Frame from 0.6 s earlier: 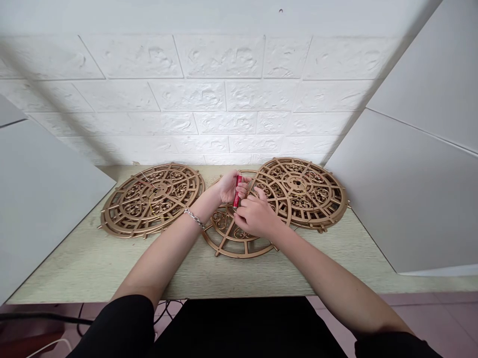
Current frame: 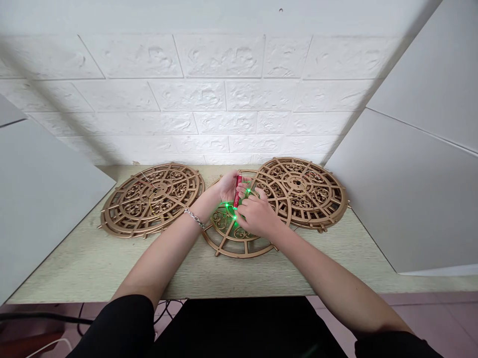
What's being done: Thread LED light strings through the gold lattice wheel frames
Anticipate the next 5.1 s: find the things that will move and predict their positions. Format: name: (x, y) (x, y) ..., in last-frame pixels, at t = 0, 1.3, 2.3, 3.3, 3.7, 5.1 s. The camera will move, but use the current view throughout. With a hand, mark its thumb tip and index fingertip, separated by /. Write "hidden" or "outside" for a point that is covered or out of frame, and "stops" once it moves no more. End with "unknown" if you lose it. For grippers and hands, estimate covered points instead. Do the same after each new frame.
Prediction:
right hand: (237, 211)/(241, 218) (239, 211)/(242, 217) (236, 210)/(241, 218) (236, 210)/(240, 217) (237, 209)/(242, 215) (228, 223)/(242, 216)

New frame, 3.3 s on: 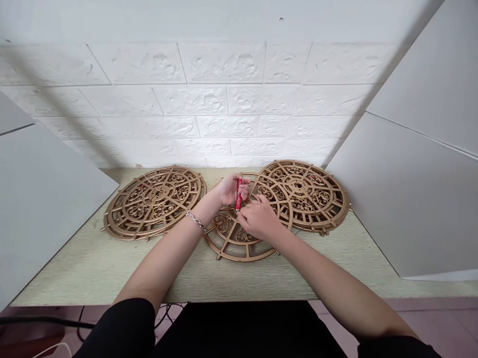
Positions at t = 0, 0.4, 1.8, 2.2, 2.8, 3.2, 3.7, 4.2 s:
red cylindrical battery: (239, 194) (239, 194) hidden (194, 267) (173, 218) (167, 203) hidden hidden
gold lattice wheel frame: (245, 214) (245, 214) (239, 209) (289, 185) (301, 187) stops
gold lattice wheel frame: (158, 195) (158, 195) (158, 195) (158, 195) (158, 195) (153, 194) (179, 193) (218, 190)
right hand: (238, 213)/(242, 220) (239, 212)/(244, 218) (230, 226)/(244, 218) (276, 191)/(292, 194) (295, 183)/(300, 177) (281, 190)/(279, 185) (282, 191)/(279, 192) (291, 173)/(274, 178)

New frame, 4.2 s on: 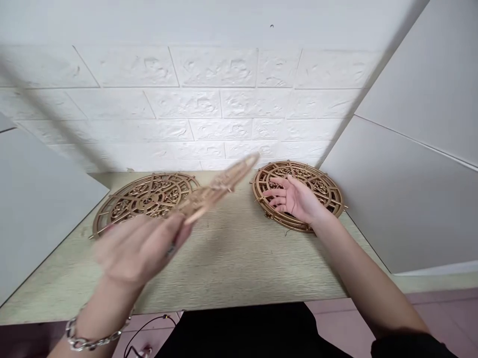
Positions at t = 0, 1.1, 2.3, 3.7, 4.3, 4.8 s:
red cylindrical battery: hidden (206, 197) (224, 212) (226, 219) (225, 220) (209, 206)
gold lattice wheel frame: (213, 194) (236, 217) (233, 220) stops
left hand: (187, 225)/(189, 223) (220, 204)/(210, 214) (244, 192)/(243, 200) (227, 189)/(232, 209) (235, 200)/(231, 211) (211, 186)/(208, 193)
right hand: (285, 175)/(269, 180) (265, 188)/(260, 187) (244, 187)/(245, 189) (236, 202)/(235, 207) (237, 203)/(235, 208) (244, 192)/(241, 192)

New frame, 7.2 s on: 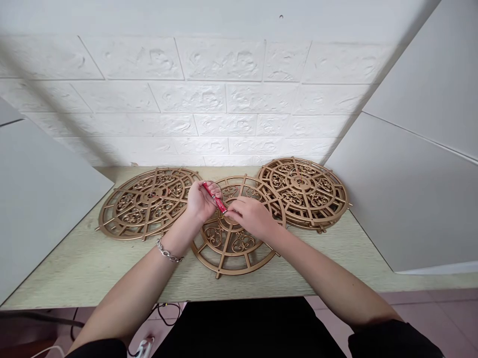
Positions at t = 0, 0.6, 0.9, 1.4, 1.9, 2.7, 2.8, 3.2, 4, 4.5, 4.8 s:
red cylindrical battery: (215, 198) (216, 198) (217, 197) (218, 196) (216, 196) (218, 196) (219, 198) (211, 195) (207, 205) (183, 187) (194, 177)
left hand: (208, 182)/(204, 185) (207, 182)/(205, 188) (206, 181)/(210, 187) (206, 181)/(207, 190) (205, 180)/(206, 190) (206, 182)/(208, 192) (207, 183)/(209, 192) (202, 176)/(204, 185) (214, 189)/(222, 205) (172, 165)/(181, 171) (209, 174)/(209, 179)
right hand: (226, 214)/(229, 216) (228, 211)/(232, 212) (230, 210)/(235, 210) (233, 206)/(238, 208) (230, 210)/(234, 210) (232, 208)/(237, 207) (232, 209)/(237, 208) (232, 209)/(235, 211) (246, 188)/(240, 181) (245, 204)/(236, 206) (249, 201)/(237, 202)

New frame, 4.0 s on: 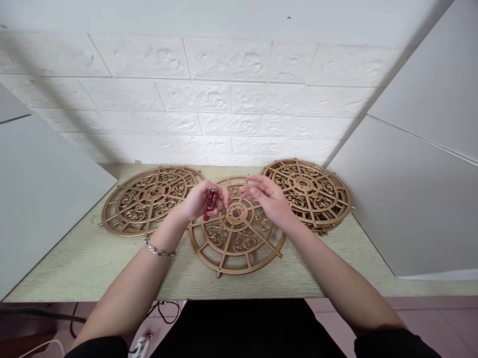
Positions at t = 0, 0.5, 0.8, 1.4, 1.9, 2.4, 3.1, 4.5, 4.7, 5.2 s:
red cylindrical battery: (210, 204) (185, 185) (197, 176) (233, 202) (233, 202) (231, 202) (230, 195) (224, 206) (226, 213) (226, 211)
left hand: (217, 188)/(225, 204) (176, 163)/(185, 169) (213, 173)/(212, 178) (244, 209)/(233, 215) (243, 210)/(238, 212) (243, 207)/(229, 214) (241, 200)/(238, 205) (243, 189)/(238, 196) (238, 193)/(236, 203) (238, 195)/(229, 207)
right hand: (249, 188)/(243, 181) (247, 204)/(238, 206) (251, 201)/(239, 202) (251, 192)/(245, 194) (242, 198)/(242, 200) (245, 198)/(244, 207) (245, 198)/(243, 189) (238, 199)/(234, 199) (238, 200)/(236, 203) (237, 205)/(237, 209)

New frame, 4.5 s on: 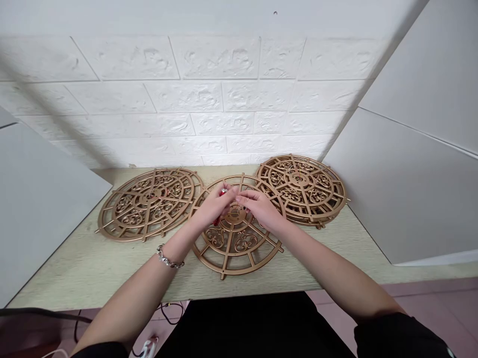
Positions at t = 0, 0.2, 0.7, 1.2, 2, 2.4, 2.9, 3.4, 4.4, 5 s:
red cylindrical battery: (220, 206) (223, 213) (223, 210) (222, 210) (225, 208) (221, 214) stops
left hand: (239, 188)/(235, 195) (234, 192)/(233, 202) (234, 194)/(226, 206) (233, 197)/(226, 207) (234, 199)/(227, 208) (236, 199)/(228, 209) (236, 204)/(227, 208) (235, 196)/(229, 207) stops
right hand: (234, 198)/(231, 198) (234, 199)/(233, 201) (234, 204)/(234, 208) (233, 204)/(233, 208) (236, 208)/(237, 211) (236, 208)/(238, 213) (233, 205)/(235, 210) (234, 203)/(233, 206) (234, 204)/(236, 209) (236, 203)/(238, 208)

